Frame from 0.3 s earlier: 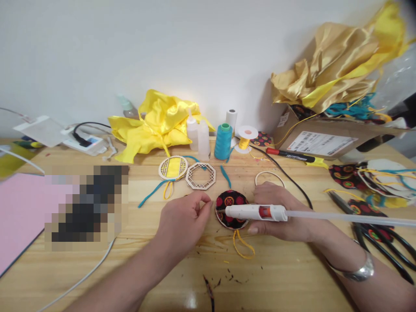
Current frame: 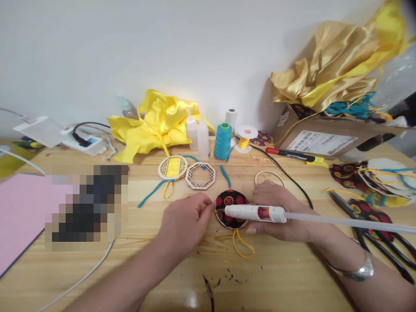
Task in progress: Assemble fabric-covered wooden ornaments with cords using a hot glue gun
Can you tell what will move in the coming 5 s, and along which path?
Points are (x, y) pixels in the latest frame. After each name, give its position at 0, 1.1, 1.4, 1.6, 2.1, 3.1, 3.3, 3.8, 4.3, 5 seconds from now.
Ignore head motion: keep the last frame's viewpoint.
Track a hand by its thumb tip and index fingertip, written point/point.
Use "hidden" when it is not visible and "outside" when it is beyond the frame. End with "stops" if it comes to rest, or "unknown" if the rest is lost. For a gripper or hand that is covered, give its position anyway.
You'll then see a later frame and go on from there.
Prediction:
white hot glue gun: (259, 213) (266, 224) (287, 214) (282, 216) (279, 217) (278, 217) (278, 217) (284, 215) (287, 214) (290, 217)
right hand: (244, 233)/(261, 221) (253, 245)/(272, 229) (273, 239)/(296, 227) (271, 239)/(293, 228) (268, 239)/(292, 229) (267, 239)/(289, 228) (268, 238)/(291, 228) (274, 237)/(295, 230) (279, 238)/(298, 226) (282, 241)/(301, 229)

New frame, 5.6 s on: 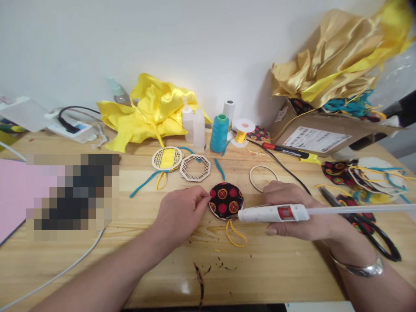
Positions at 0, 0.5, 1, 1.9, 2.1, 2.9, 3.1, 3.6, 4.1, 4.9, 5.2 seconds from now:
white hot glue gun: (278, 213) (275, 215) (278, 216) (293, 204) (297, 205) (296, 200) (292, 201) (294, 203) (320, 185) (311, 157) (308, 161)
right hand: (264, 232)/(289, 223) (260, 229)/(283, 223) (264, 228)/(285, 226) (278, 216)/(299, 216) (276, 217)/(298, 218) (276, 212)/(295, 213) (274, 213)/(294, 215) (275, 214)/(296, 217) (290, 195)/(306, 199) (305, 157)/(313, 169) (287, 175)/(284, 180)

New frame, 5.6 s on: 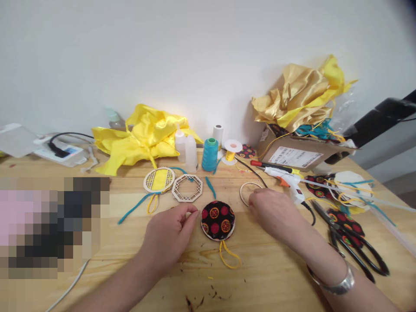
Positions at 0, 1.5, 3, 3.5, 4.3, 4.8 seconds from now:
thin wooden ring: (252, 194) (217, 203) (222, 220) (224, 218) (220, 217) (220, 219)
left hand: (196, 212)/(197, 217) (200, 205)/(198, 207) (207, 213)/(210, 207) (215, 228)/(214, 200) (215, 234)/(208, 202) (215, 234)/(210, 205)
right hand: (259, 203)/(258, 209) (235, 201)/(234, 202) (232, 207)/(226, 206) (235, 200)/(229, 199) (235, 219)/(224, 199) (233, 218)/(223, 205)

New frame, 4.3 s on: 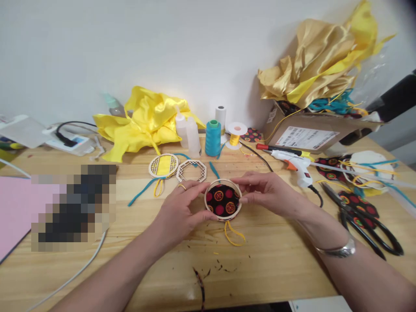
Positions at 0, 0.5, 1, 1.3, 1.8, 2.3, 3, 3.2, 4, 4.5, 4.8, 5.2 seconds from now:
left hand: (218, 215)/(211, 186) (218, 215)/(213, 188) (218, 214)/(215, 189) (217, 214)/(216, 191) (218, 214)/(216, 190) (217, 215)/(214, 189) (222, 222)/(212, 178) (223, 224)/(214, 178) (221, 220)/(213, 179) stops
right hand: (238, 200)/(227, 182) (236, 200)/(226, 188) (236, 200)/(225, 192) (236, 200)/(229, 198) (236, 201)/(229, 199) (235, 201)/(229, 197) (234, 215)/(222, 183) (235, 217)/(223, 184) (233, 217)/(220, 186) stops

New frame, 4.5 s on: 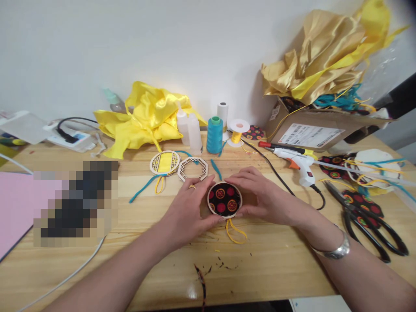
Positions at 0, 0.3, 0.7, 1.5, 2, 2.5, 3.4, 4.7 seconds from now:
left hand: (223, 217)/(216, 176) (224, 217)/(216, 176) (224, 216)/(216, 175) (223, 215)/(215, 176) (224, 216)/(220, 187) (224, 215)/(221, 188) (224, 215)/(221, 188) (222, 217)/(217, 175)
right hand: (235, 214)/(222, 186) (235, 216)/(221, 187) (235, 213)/(222, 186) (233, 212)/(221, 187) (234, 210)/(219, 188) (234, 210)/(219, 187) (234, 210)/(217, 188) (245, 182)/(235, 171)

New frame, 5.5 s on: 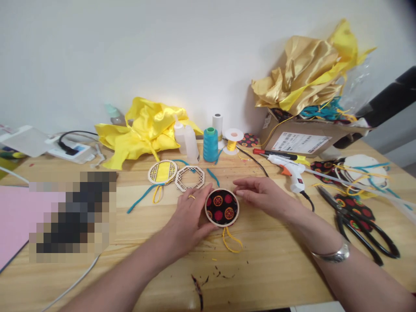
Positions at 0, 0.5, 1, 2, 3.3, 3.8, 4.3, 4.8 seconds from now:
round black patterned fabric ornament with yellow cord: (222, 208) (222, 208) (222, 209) (222, 209) (222, 210) (224, 197) (218, 196) (216, 196)
thin wooden ring: (222, 208) (222, 208) (222, 209) (222, 209) (222, 210) (224, 197) (218, 197) (216, 196)
left hand: (220, 222)/(217, 185) (219, 222)/(214, 186) (219, 223)/(212, 187) (218, 224)/(211, 187) (219, 227)/(215, 190) (221, 209)/(213, 171) (214, 195)/(220, 184) (212, 195)/(221, 185)
right hand: (237, 191)/(230, 184) (240, 188)/(236, 193) (239, 187)/(237, 193) (231, 192)/(239, 202) (226, 196)/(230, 203) (230, 183)/(231, 191) (229, 186)/(224, 187) (231, 190)/(228, 191)

